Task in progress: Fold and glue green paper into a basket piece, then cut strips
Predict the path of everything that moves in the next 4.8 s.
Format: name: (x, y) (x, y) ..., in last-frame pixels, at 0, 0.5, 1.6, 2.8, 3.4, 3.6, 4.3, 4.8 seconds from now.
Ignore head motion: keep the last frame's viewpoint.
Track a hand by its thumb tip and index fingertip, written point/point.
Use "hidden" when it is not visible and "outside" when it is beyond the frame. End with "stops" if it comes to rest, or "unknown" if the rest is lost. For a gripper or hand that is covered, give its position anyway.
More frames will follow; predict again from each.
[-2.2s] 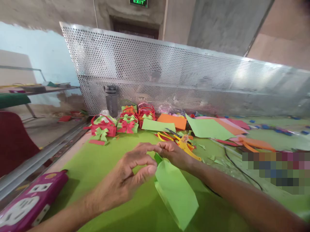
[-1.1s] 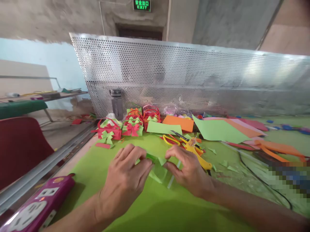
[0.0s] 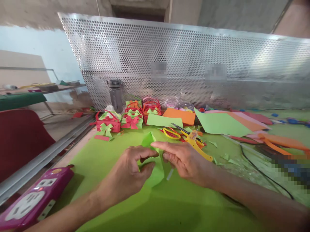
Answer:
folded green paper basket piece: (156, 161) (158, 160) (157, 166) (157, 169) (156, 178) (156, 178) (160, 171) (159, 173)
left hand: (151, 162)/(157, 166) (153, 165)/(153, 169) (157, 169)/(157, 175) (161, 165)/(166, 154) (157, 163)/(160, 158) (154, 161)/(161, 159) (152, 159)/(157, 165) (155, 162)/(159, 168)
right hand: (164, 156)/(152, 148) (163, 156)/(164, 161) (168, 162)/(164, 162) (170, 168)/(155, 144) (170, 166)/(157, 144) (169, 168)/(155, 146) (162, 162)/(164, 167) (167, 163)/(166, 174)

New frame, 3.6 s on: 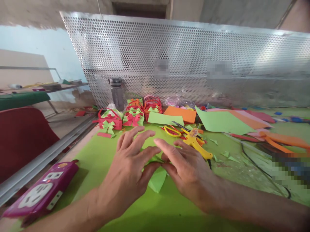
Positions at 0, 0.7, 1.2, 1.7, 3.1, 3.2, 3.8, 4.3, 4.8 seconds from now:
folded green paper basket piece: (156, 171) (160, 165) (159, 167) (158, 163) (159, 170) (160, 170) (159, 171) (157, 168) (158, 168)
left hand: (155, 156)/(161, 154) (152, 154)/(157, 160) (155, 157)/(159, 162) (155, 155)/(157, 151) (154, 157)/(152, 166) (154, 158)/(153, 167) (151, 158)/(152, 158) (152, 155)/(158, 162) (150, 154)/(155, 163)
right hand: (169, 163)/(156, 141) (162, 156)/(164, 162) (167, 158)/(166, 169) (171, 156)/(168, 167) (162, 160)/(164, 165) (162, 160)/(163, 166) (165, 159)/(165, 169) (164, 157)/(162, 167) (168, 158)/(166, 165)

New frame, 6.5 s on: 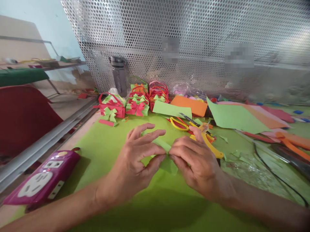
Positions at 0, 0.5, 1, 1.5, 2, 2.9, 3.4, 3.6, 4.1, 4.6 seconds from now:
folded green paper basket piece: (166, 155) (167, 151) (166, 153) (164, 142) (154, 128) (146, 117) (141, 120) (142, 118) (138, 119) (136, 121)
yellow hot glue gun: (207, 141) (207, 141) (207, 141) (207, 141) (200, 138) (218, 132) (201, 149) (200, 145) (198, 145) (197, 148)
left hand: (162, 152)/(166, 159) (151, 139)/(152, 145) (159, 153)/(160, 159) (157, 148)/(159, 151) (149, 134)/(150, 137) (145, 138)/(148, 140) (146, 138)/(147, 139) (147, 139)/(147, 138) stops
right hand: (175, 153)/(172, 160) (180, 145)/(179, 152) (177, 151)/(175, 156) (184, 138)/(187, 136) (203, 146)/(198, 128) (212, 153)/(199, 141) (197, 171)/(192, 159) (197, 166)/(192, 157) (194, 166)/(192, 163) (195, 168)/(185, 154)

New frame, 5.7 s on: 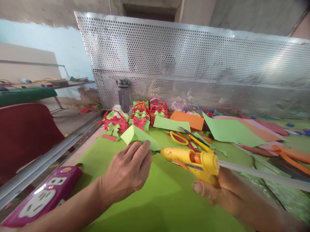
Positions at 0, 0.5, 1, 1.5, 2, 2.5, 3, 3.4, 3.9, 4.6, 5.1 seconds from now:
folded green paper basket piece: (140, 136) (139, 137) (141, 140) (150, 152) (165, 164) (167, 165) (167, 170) (167, 169) (168, 171) stops
yellow hot glue gun: (195, 162) (198, 159) (210, 132) (210, 142) (209, 155) stops
left hand: (149, 155)/(150, 154) (147, 155)/(149, 153) (147, 157)/(150, 154) (153, 160)/(153, 161) (162, 169)/(162, 174) (170, 176)/(170, 169) (167, 177)/(170, 185) (165, 176)/(169, 182) (164, 178)/(169, 186) (167, 180)/(171, 189) (164, 178)/(168, 189)
right hand: (192, 182)/(192, 179) (195, 180)/(192, 173) (211, 140)/(214, 126) unknown

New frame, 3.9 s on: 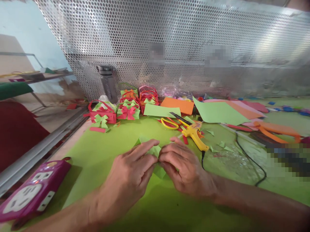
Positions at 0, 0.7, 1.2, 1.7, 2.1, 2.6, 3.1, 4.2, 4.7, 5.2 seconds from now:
folded green paper basket piece: (155, 154) (154, 154) (155, 155) (155, 157) (156, 158) (155, 143) (158, 155) (159, 166) (151, 151) (151, 155)
yellow hot glue gun: (193, 135) (193, 135) (193, 135) (193, 135) (193, 135) (193, 135) (193, 135) (193, 135) (190, 135) (207, 103)
left hand: (151, 160)/(156, 166) (154, 162)/(158, 169) (151, 161)/(155, 170) (150, 159)/(154, 167) (153, 161)/(161, 151) (128, 126)/(137, 124) (143, 134)/(149, 138) (149, 142)/(151, 149) (139, 132)/(139, 132) (137, 131)/(140, 137)
right hand: (163, 161)/(158, 165) (162, 160)/(161, 166) (164, 162)/(160, 166) (161, 161)/(159, 166) (166, 150)/(162, 156) (173, 130)/(169, 136) (170, 134)/(166, 135) (171, 134)/(172, 138) (192, 145)/(185, 130) (209, 106)/(208, 101)

